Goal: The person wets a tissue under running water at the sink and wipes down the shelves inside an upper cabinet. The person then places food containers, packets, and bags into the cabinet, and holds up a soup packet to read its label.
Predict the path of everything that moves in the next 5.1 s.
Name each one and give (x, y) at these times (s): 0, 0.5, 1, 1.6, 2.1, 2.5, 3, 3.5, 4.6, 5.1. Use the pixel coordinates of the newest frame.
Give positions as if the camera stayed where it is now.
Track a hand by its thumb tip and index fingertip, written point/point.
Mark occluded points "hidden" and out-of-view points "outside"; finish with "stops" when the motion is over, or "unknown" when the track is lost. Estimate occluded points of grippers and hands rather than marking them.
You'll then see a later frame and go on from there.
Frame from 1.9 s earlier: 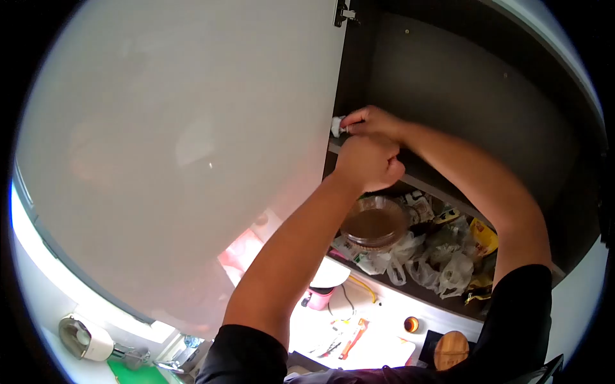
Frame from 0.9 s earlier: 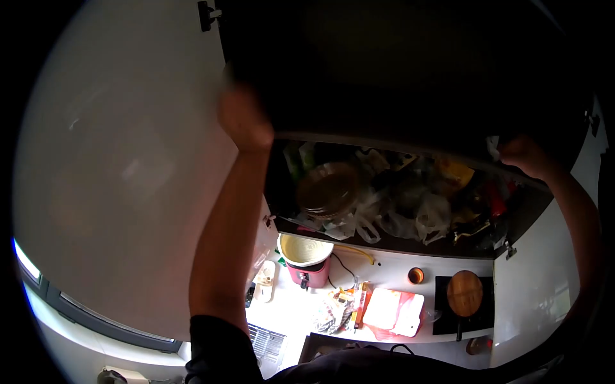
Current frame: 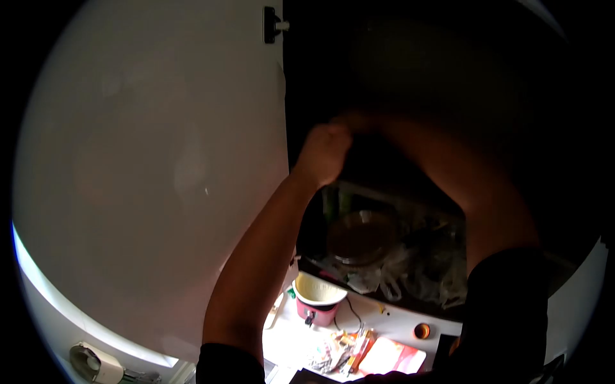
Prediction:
crumpled white wet tissue: (396, 146) (336, 121) (523, 202) (527, 187) (478, 211) (566, 228) (482, 164) (396, 183) (535, 185) (370, 22)
left hand: (343, 134)/(342, 148) (349, 135)/(346, 142) (336, 130)/(329, 141) (348, 131)/(341, 139) (346, 130)/(337, 138) (336, 128)/(331, 138) (341, 128)/(337, 138) (333, 124)/(329, 131) (343, 146)/(341, 147) (354, 151)/(346, 150)
right hand: (323, 126)/(334, 138) (334, 138)/(328, 139) (521, 221)/(514, 210) (511, 177)/(506, 184) (484, 253)/(476, 214) (563, 227)/(564, 230) (472, 176)/(483, 163) (393, 203)/(400, 201) (548, 179)/(537, 168) (380, 23)/(380, 25)

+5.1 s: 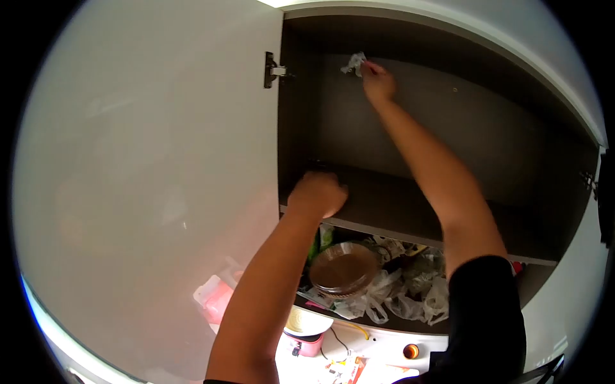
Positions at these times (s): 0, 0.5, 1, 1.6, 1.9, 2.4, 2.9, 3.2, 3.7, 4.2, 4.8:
crumpled white wet tissue: (355, 64) (326, 108) (312, 112) (305, 72) (339, 40) (300, 33) (320, 71) (325, 108) (331, 125) (321, 99) (299, 140)
right hand: (364, 66)/(363, 67) (322, 113)/(322, 112) (315, 122)/(303, 108) (303, 87)/(301, 66) (322, 69)/(335, 40) (313, 63)/(301, 44) (309, 83)/(307, 73) (312, 97)/(315, 92) (346, 140)/(341, 116) (335, 122)/(330, 103) (298, 130)/(286, 140)

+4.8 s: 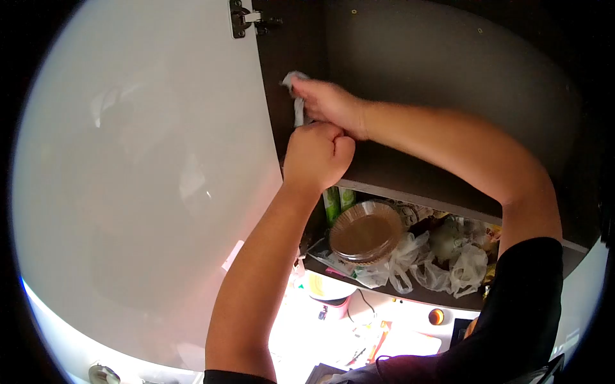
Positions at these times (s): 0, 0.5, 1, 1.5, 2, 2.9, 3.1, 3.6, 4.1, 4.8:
crumpled white wet tissue: (296, 88) (327, 97) (327, 109) (385, 93) (346, 115) (409, 123) (415, 127) (420, 128) (408, 149) (414, 178)
left hand: (340, 136)/(336, 140) (317, 127)/(321, 135) (315, 125)/(320, 132) (316, 122)/(319, 133) (316, 122)/(318, 131) (317, 122)/(318, 133) (317, 122)/(319, 133) (317, 121)/(319, 133) (317, 120)/(318, 131) (338, 206)/(341, 195)
right hand: (291, 77)/(283, 91) (333, 94)/(330, 91) (340, 116)/(340, 116) (391, 84)/(384, 87) (366, 122)/(356, 123) (434, 132)/(423, 132) (438, 140)/(419, 130) (435, 142)/(425, 134) (437, 169)/(423, 166) (431, 204)/(427, 192)

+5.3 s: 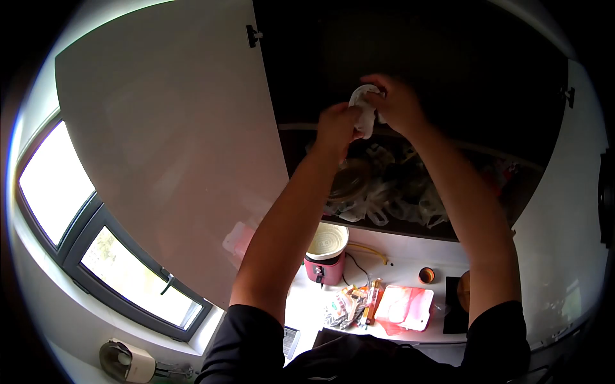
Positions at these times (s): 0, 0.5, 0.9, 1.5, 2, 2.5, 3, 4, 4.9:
crumpled white wet tissue: (364, 108) (370, 101) (356, 110) (319, 113) (289, 118) (309, 182) (299, 334) (294, 312) hidden
white paper towel sheet: hidden hidden hidden hidden hidden hidden hidden (305, 325) (323, 279)
left hand: (360, 111)/(362, 108) (351, 122)/(353, 115) (319, 143)/(313, 118) (324, 150)/(312, 119) (316, 177)/(312, 147) (299, 283)/(297, 273) (288, 338)/(290, 337) (290, 354)/(290, 353) (298, 286)/(304, 284)
right hand: (367, 95)/(363, 87) (376, 108)/(367, 104) (352, 107)/(350, 105) (305, 100)/(308, 98) (281, 120)/(282, 118) (292, 183)/(283, 182) (282, 333)/(283, 332) (307, 329)/(310, 324) (342, 274)/(319, 276)

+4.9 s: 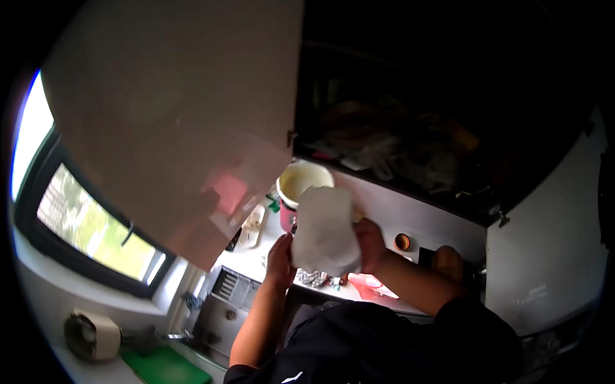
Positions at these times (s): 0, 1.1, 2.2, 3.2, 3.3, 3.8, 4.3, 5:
white paper towel sheet: (326, 230) (459, 99) (524, 148) (340, 37) (339, 37) (483, 104) (431, 74) outside
left hand: (290, 237)/(297, 235) (394, 58)/(390, 56) (395, 53)/(394, 55) (332, 142)/(338, 118) (325, 142)/(330, 116) (354, 37)/(356, 37) (352, 46)/(351, 47) (349, 50)/(348, 47)
right hand: (356, 227)/(328, 227) (450, 81)/(449, 77) (512, 129)/(515, 127) (323, 32)/(326, 42) (317, 33)/(320, 42) (471, 94)/(469, 85) (420, 62)/(416, 64) outside

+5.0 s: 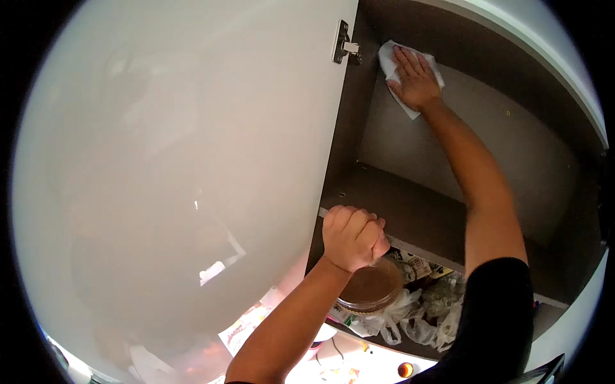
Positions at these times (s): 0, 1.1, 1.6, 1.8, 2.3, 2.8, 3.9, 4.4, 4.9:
white paper towel sheet: (408, 77) (373, 78) (367, 173) (441, 202) (516, 240) (512, 251) (483, 274) (377, 382) outside
left hand: (380, 228)/(378, 224) (381, 228)/(381, 224) (382, 231)/(381, 226) (386, 231)/(384, 226) (388, 229)/(387, 224) (399, 231)/(391, 224) (398, 254)/(403, 242) (350, 381)/(359, 372) outside
right hand: (387, 84)/(387, 59) (363, 65)/(372, 62) (353, 171)/(359, 162) (434, 211)/(431, 195) (507, 244)/(501, 236) (503, 264)/(491, 243) (507, 259)/(469, 254) (410, 382)/(386, 375) outside

